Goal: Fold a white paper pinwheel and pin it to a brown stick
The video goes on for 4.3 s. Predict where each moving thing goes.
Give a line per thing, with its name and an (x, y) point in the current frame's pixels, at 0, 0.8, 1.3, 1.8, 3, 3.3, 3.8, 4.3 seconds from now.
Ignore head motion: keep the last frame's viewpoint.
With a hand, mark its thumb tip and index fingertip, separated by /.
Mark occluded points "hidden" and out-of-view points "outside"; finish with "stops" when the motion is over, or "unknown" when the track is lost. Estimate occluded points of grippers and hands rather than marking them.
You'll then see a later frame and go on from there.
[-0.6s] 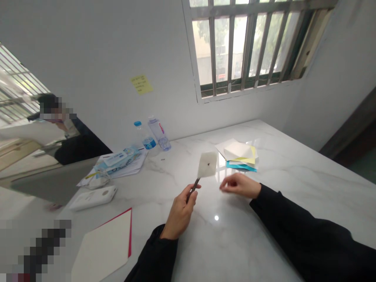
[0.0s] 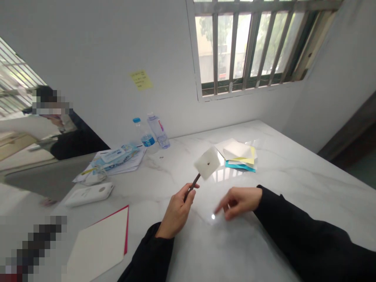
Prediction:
right hand: (228, 213)/(217, 204) (221, 183)/(217, 177) (222, 178)/(221, 159) (225, 217)/(213, 203) (218, 194)/(213, 186) (221, 201)/(212, 186) (223, 172)/(223, 156) (223, 196)/(214, 179)

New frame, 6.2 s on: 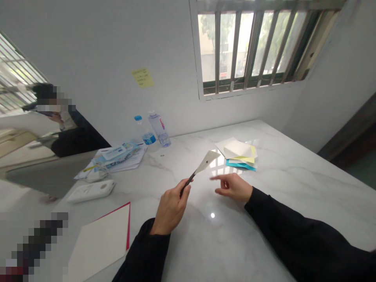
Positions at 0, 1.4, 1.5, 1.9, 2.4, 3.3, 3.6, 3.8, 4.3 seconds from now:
right hand: (219, 184)/(213, 166) (224, 169)/(224, 150) (221, 175)/(218, 156) (221, 185)/(215, 175) (223, 174)/(219, 156) (223, 173)/(220, 154) (222, 176)/(218, 158) (221, 175)/(217, 164) (221, 183)/(214, 166)

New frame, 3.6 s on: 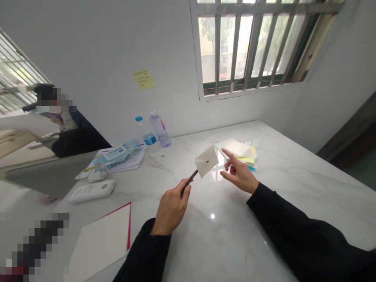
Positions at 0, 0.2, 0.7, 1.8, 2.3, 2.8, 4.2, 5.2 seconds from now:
right hand: (223, 176)/(219, 159) (222, 176)/(217, 164) (222, 184)/(215, 167) (223, 178)/(218, 171) (223, 175)/(219, 158) (226, 169)/(223, 156) (233, 170)/(230, 170) (227, 169)/(228, 173)

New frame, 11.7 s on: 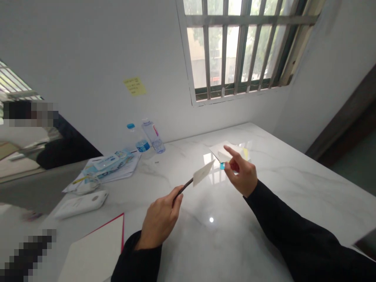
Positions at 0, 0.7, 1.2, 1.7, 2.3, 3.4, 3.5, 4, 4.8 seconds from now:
white folded paper pinwheel: (203, 173) (205, 172) (203, 171) (204, 173) (198, 167) (209, 190) (208, 196) (207, 204) (195, 201)
brown stick: (180, 191) (183, 190) (179, 191) (180, 191) (175, 191) (182, 242) (180, 251) (193, 253) (187, 252)
small dark metal pin: hidden hidden hidden hidden (198, 167) (212, 189) (212, 194) (209, 201) (195, 199)
left hand: (181, 195)/(184, 188) (182, 194)/(184, 187) (181, 194)/(184, 186) (181, 195)/(184, 187) (180, 191)/(182, 185) (198, 198)/(206, 202) (202, 201)/(206, 204) (208, 204)/(211, 212) (195, 197)/(199, 198)
right hand: (225, 170)/(219, 155) (224, 174)/(217, 160) (227, 169)/(222, 153) (224, 171)/(218, 158) (221, 178)/(215, 173) (213, 190)/(209, 184) (212, 195)/(208, 189) (209, 203)/(204, 197) (203, 201)/(205, 202)

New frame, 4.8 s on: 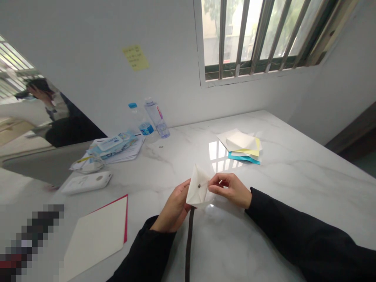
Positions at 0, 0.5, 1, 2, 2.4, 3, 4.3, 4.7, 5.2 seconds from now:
white folded paper pinwheel: (199, 189) (200, 188) (205, 188) (206, 189) (212, 183) (206, 184) (204, 185) (205, 183) (201, 179)
brown stick: (189, 241) (188, 239) (199, 237) (200, 243) (189, 234) (177, 225) stops
left hand: (200, 184)/(204, 186) (197, 181)/(202, 185) (208, 187)/(211, 185) (209, 190)/(210, 189) (190, 178)/(189, 177) (202, 184)/(194, 165) (201, 184)/(190, 164) (209, 191)/(196, 169) (199, 185)/(187, 164)
right hand: (208, 189)/(209, 190) (208, 186)/(209, 187) (206, 190)/(207, 187) (210, 193)/(210, 191) (222, 183)/(221, 181) (220, 186)/(220, 186) (214, 196)/(211, 161) (220, 188)/(212, 162) (222, 181)/(214, 167)

